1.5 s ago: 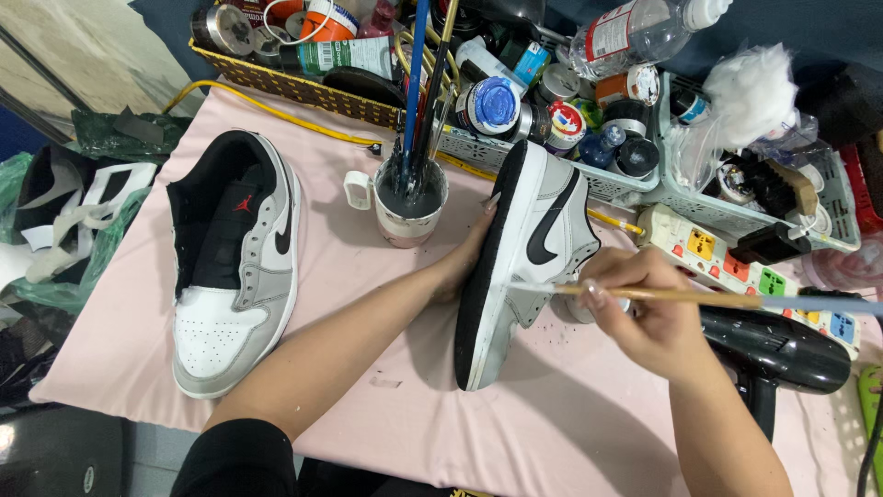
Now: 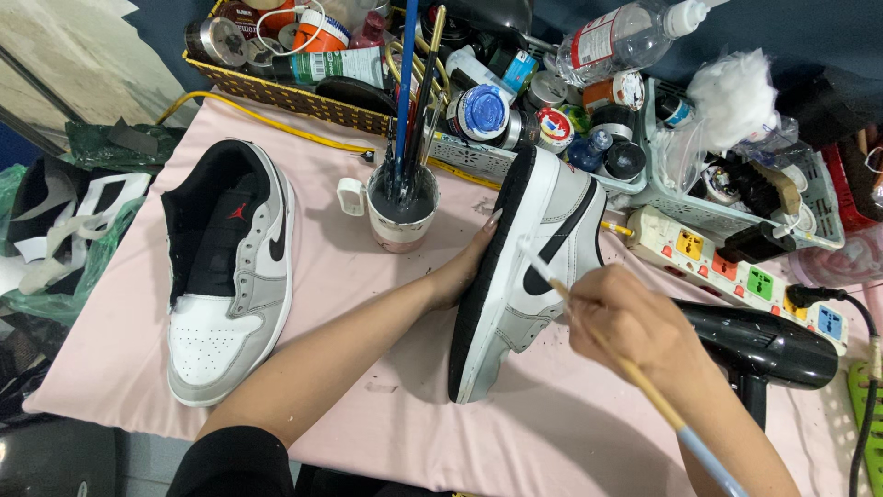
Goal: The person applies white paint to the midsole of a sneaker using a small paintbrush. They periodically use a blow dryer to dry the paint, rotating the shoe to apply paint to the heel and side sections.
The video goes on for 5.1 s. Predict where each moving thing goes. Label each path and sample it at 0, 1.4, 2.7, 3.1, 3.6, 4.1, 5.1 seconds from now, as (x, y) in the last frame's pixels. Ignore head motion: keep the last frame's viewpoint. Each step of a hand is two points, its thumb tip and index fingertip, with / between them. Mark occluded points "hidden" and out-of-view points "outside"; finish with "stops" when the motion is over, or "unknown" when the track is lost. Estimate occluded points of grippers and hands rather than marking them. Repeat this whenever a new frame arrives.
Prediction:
wooden paintbrush with blue end: (637, 377) (640, 347) (603, 430) (581, 472) (601, 449) outside outside
right hand: (559, 297)/(586, 307) (555, 288)/(571, 276) (532, 357)/(546, 352) (521, 402)/(539, 412) (531, 374)/(543, 382) (513, 423)/(529, 434) (508, 446)/(522, 457)

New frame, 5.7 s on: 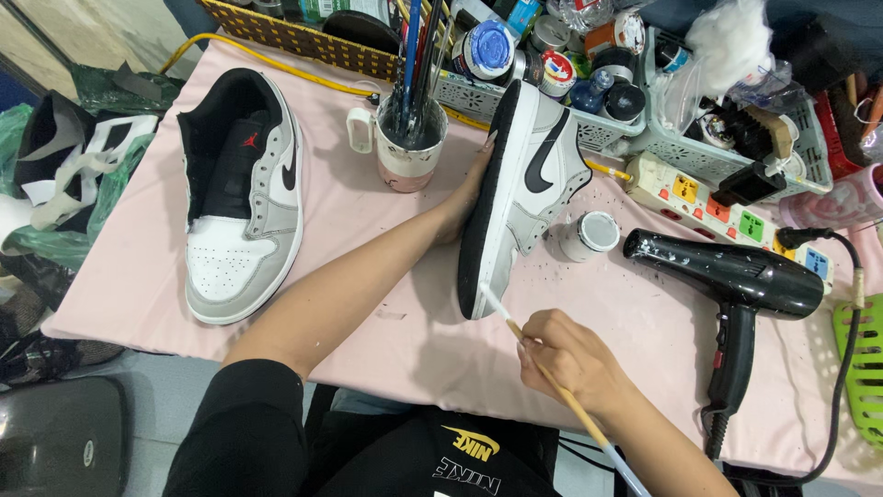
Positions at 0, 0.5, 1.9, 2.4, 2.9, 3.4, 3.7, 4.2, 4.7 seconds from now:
wooden paintbrush with blue end: (571, 402) (585, 392) (587, 416) (720, 414) (692, 353) (663, 352) (650, 367) stops
black hair dryer: (738, 279) (738, 279) (738, 279) (738, 279) (738, 279) (738, 279) (747, 278) (771, 279) (705, 205)
right hand: (516, 342)/(533, 340) (525, 326)/(544, 323) (519, 342)/(537, 340) (645, 313)/(672, 321) (644, 278)/(651, 272) (636, 283)/(627, 258) (729, 304)/(780, 302) (740, 335)/(757, 335) (727, 287)/(777, 271)

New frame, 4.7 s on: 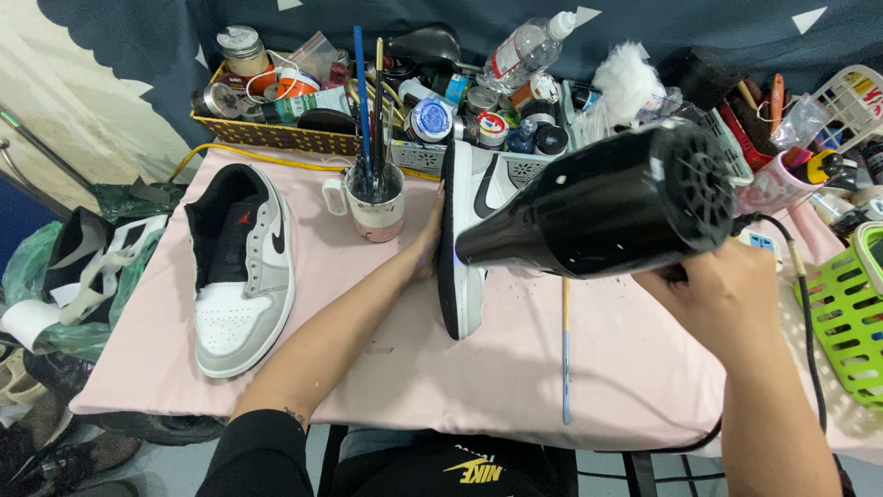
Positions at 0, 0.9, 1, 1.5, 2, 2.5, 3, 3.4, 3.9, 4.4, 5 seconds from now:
black hair dryer: (614, 204) (603, 276) (617, 264) (617, 253) (598, 253) (586, 234) (586, 247) (602, 268) (619, 267) (619, 259) (625, 257)
right hand: (633, 262)/(661, 241) (649, 305)/(665, 294) (654, 282)/(662, 279) (635, 292)/(654, 270) (619, 294)/(634, 266) (616, 275)/(639, 250) (621, 291)/(633, 264) (640, 306)/(654, 283) (643, 309)/(654, 283) (635, 299)/(652, 273) (635, 294)/(648, 272)

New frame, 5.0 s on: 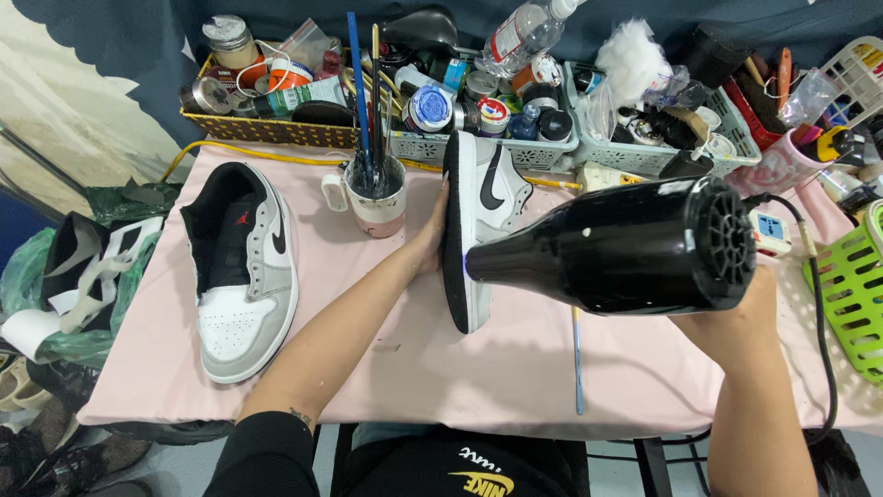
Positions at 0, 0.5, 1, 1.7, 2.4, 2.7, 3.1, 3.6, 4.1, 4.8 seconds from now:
wooden paintbrush with blue end: (575, 323) (575, 323) (575, 323) (575, 323) (575, 323) (575, 323) (575, 323) (575, 323) (589, 315) (603, 318)
black hair dryer: (637, 250) (638, 261) (627, 256) (630, 270) (622, 282) (662, 202) (747, 216) (696, 252) stops
right hand: (649, 288)/(663, 265) (653, 296)/(666, 271) (650, 296)/(665, 269) (667, 295)/(674, 284) (667, 298)/(677, 288) (654, 246)/(685, 227) (716, 274)/(755, 264) (654, 272)/(683, 253) (577, 292)/(599, 268) (592, 301)/(610, 282)

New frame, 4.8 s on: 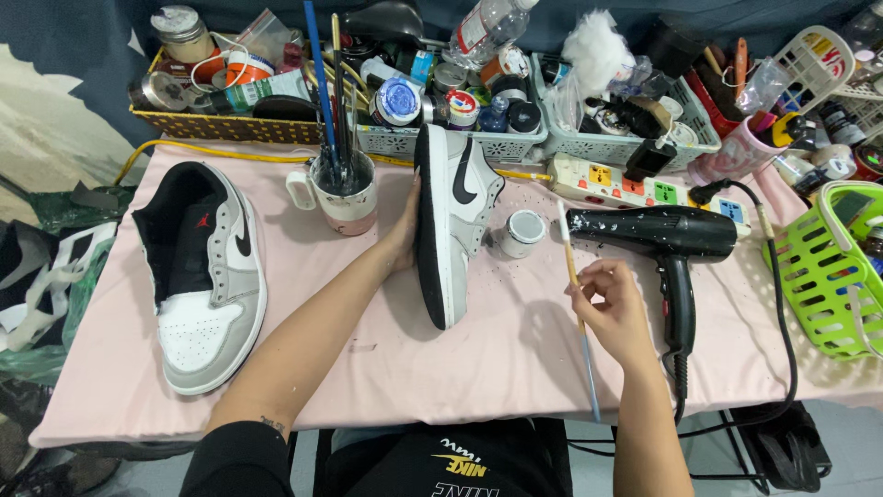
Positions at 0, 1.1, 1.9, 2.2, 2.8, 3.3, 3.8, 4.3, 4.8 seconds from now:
wooden paintbrush with blue end: (579, 306) (454, 372) (448, 383) (452, 383) (557, 394) (512, 323) (499, 310) (510, 332) (509, 347)
right hand: (568, 290)/(586, 271) (472, 326)/(461, 327) (470, 327)/(466, 328) (474, 329)/(469, 326) (658, 352)/(671, 296) (570, 282)/(553, 278) (494, 268)/(504, 271) (507, 284)/(515, 289) (494, 304)/(504, 313)

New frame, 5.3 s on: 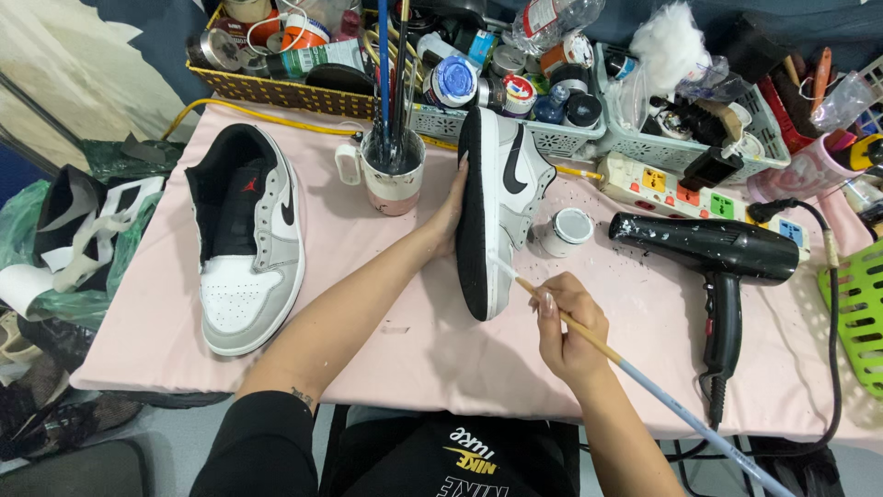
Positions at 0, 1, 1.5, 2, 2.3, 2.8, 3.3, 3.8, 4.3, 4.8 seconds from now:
grey and white sneaker: (498, 206) (498, 205) (497, 208) (508, 187) (521, 166) (533, 162) (532, 156) stops
wooden paintbrush with blue end: (613, 356) (618, 373) (760, 318) (663, 236) (647, 238) (686, 244) (706, 282) (680, 250) (666, 252) (670, 254)
left hand: (462, 160)/(496, 178) (462, 160)/(495, 179) (465, 164)/(496, 184) (473, 133)/(511, 151) (483, 113)/(514, 135) (497, 101)/(531, 134) (491, 94)/(527, 128) stops
right hand: (543, 294)/(549, 297) (544, 309)/(551, 315) (701, 275)/(706, 277) (598, 227)/(606, 226) (592, 228)/(602, 229) (612, 225)/(620, 225) (698, 256)/(701, 258) (633, 218)/(645, 213) (629, 220)/(636, 217) (629, 220)/(635, 216)

